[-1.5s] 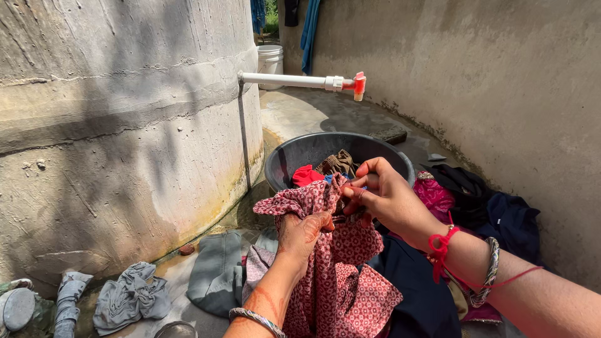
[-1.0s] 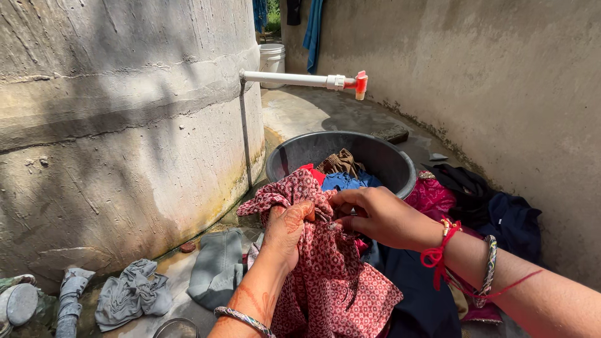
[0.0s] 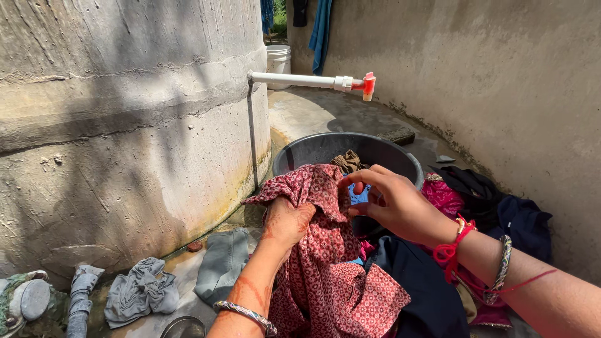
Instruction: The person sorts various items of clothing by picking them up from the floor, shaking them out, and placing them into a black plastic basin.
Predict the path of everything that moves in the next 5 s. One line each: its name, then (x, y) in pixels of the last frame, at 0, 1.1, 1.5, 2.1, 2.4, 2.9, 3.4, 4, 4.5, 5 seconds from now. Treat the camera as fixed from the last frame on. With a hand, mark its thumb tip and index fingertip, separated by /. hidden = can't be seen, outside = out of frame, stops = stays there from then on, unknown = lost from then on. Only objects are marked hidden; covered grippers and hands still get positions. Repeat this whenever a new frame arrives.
red and white patterned garment: (324, 253) (328, 253) (331, 252) (350, 263) (370, 229) (361, 228) (355, 260) (360, 256) (363, 261) (355, 263)
left hand: (312, 207)/(307, 215) (321, 187)/(316, 195) (320, 183)/(321, 185) (363, 205)/(356, 200) (301, 223)/(304, 210) (309, 196)/(309, 200) (310, 231)/(308, 220) (328, 222)/(326, 214) (329, 229)/(322, 217) (331, 236)/(318, 220)
right hand: (355, 211)/(350, 189) (354, 207)/(363, 203) (354, 208)/(361, 216) (346, 238)/(336, 175) (395, 156)/(384, 142) (375, 218)/(385, 137) (365, 206)/(349, 198) (362, 215)/(352, 213) (357, 220)/(344, 219) (354, 221)/(341, 217)

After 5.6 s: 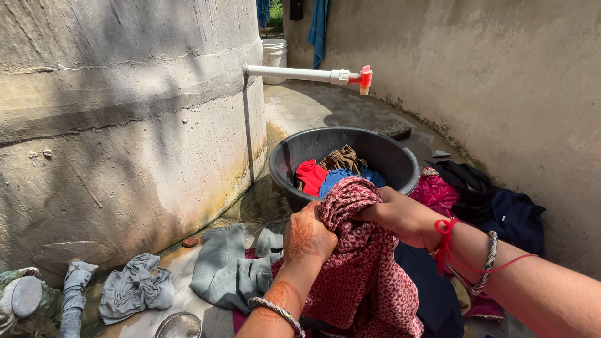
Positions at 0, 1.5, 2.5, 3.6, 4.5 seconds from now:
red and white patterned garment: (357, 258) (361, 249) (358, 248) (335, 243) (336, 228)
left hand: (328, 224)/(325, 209) (345, 220)/(342, 200) (331, 215)/(325, 200) (318, 163)/(337, 170) (303, 141)/(317, 142)
right hand: (353, 213)/(342, 210) (361, 203)/(347, 198) (368, 210)/(344, 193) (346, 191)/(353, 207) (357, 279)/(348, 203)

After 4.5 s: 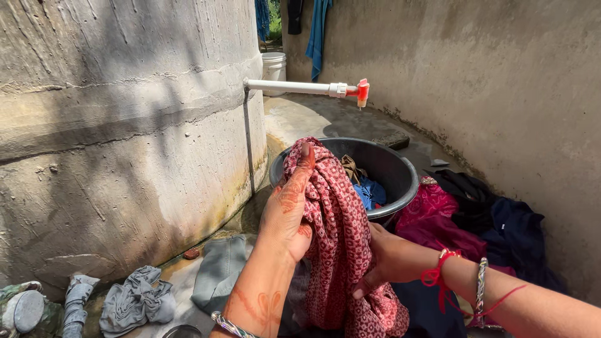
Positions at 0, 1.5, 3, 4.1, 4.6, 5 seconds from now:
red and white patterned garment: (338, 239) (292, 187) (370, 183) stops
navy trousers: (427, 308) (427, 308) (408, 281) (326, 230) (310, 216) (320, 151)
left hand: (304, 155)/(318, 154) (258, 181)/(274, 174) (392, 270)/(392, 273) (283, 183)/(276, 172) (233, 183)/(219, 169) (186, 181)/(161, 184)
right hand: (360, 292)/(350, 215) (308, 225)/(292, 157) (409, 325)/(400, 310) (361, 199)/(343, 166) (331, 171)/(350, 166) (384, 85)/(386, 68)

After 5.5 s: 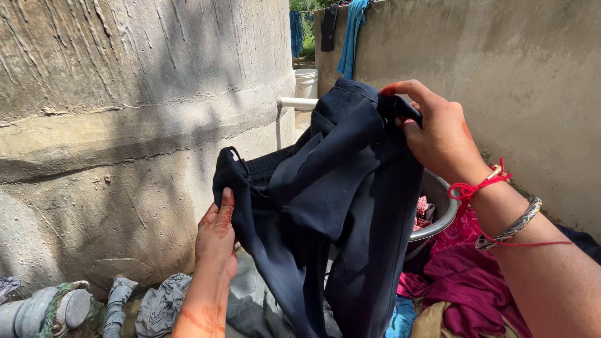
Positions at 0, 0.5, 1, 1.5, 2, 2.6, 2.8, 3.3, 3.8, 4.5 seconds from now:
navy trousers: (333, 202) (312, 243) (351, 167) (378, 149) (364, 192) stops
blue underwear: (402, 317) (402, 317) (402, 317) (402, 317) (378, 294) (382, 308) (378, 302) (371, 255) (334, 248) (306, 254)
left hand: (229, 198)/(231, 210) (268, 184)/(277, 179) (342, 220)/(306, 199) (339, 220)/(338, 212) (383, 299)/(372, 289) (383, 321)/(371, 312) (379, 313)/(369, 303) (348, 235)/(349, 234) (287, 218)/(304, 211) (264, 193)/(286, 198)
right hand: (395, 118)/(381, 88) (299, 226)/(302, 152) (379, 108)/(387, 88) (394, 182)/(379, 162) outside outside (386, 322)/(383, 320) (360, 213)/(351, 204) (367, 213)/(348, 187) (322, 273)/(296, 235)

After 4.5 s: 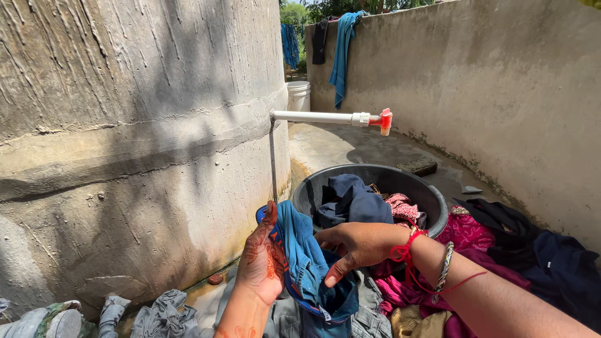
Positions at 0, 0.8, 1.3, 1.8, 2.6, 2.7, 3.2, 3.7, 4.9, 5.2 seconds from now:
blue underwear: (310, 268) (335, 236) (355, 276) (327, 274) (401, 197) (400, 215) stops
magenta and gold sari: (432, 305) (432, 305) (432, 305) (432, 305) (432, 305) (432, 305) (432, 305) (454, 279) (278, 217) (309, 263)
left hand: (265, 207)/(287, 211) (297, 241)/(282, 234) (331, 230)/(331, 234) (329, 224)/(336, 231) (393, 251)/(383, 231) (406, 263)/(392, 245) (440, 329)/(416, 302) (419, 321)/(362, 276) (240, 202)/(238, 200) (301, 260)/(300, 256)
right hand: (326, 285)/(298, 248) (335, 168)/(337, 171) (335, 203)/(344, 190) (328, 259)/(326, 254) (410, 208)/(402, 193) (428, 238)/(414, 226) outside/(435, 324) (402, 264)/(401, 257) (347, 333)/(349, 304) (345, 197)/(334, 193)

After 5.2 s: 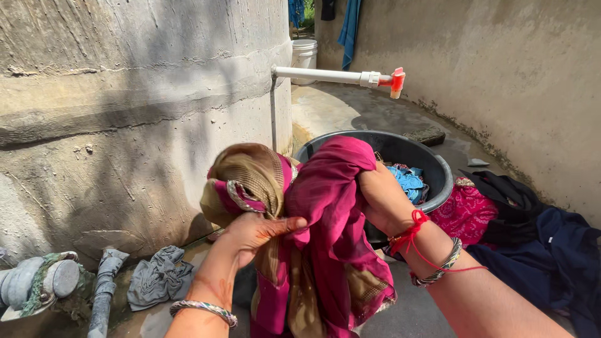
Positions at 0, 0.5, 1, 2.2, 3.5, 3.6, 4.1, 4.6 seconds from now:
magenta and gold sari: (305, 225) (265, 188) (249, 201) (174, 170) (209, 245) stops
grey jeans: (244, 286) (244, 286) (244, 286) (244, 286) (318, 231) (333, 215) (431, 154) (461, 201)
left hand: (298, 223)/(297, 220) (246, 169)/(229, 161) (228, 174)/(240, 175) (170, 152)/(187, 140) (300, 205)/(299, 191) (306, 205)/(302, 174) (381, 210)/(378, 158) (400, 198)/(394, 161)
right hand: (348, 161)/(336, 157) (334, 238)/(339, 143) (306, 230)/(298, 218) (268, 206)/(273, 178) (322, 192)/(322, 183) (335, 167)/(333, 159) (451, 43)/(429, 54) (517, 145)/(504, 153)

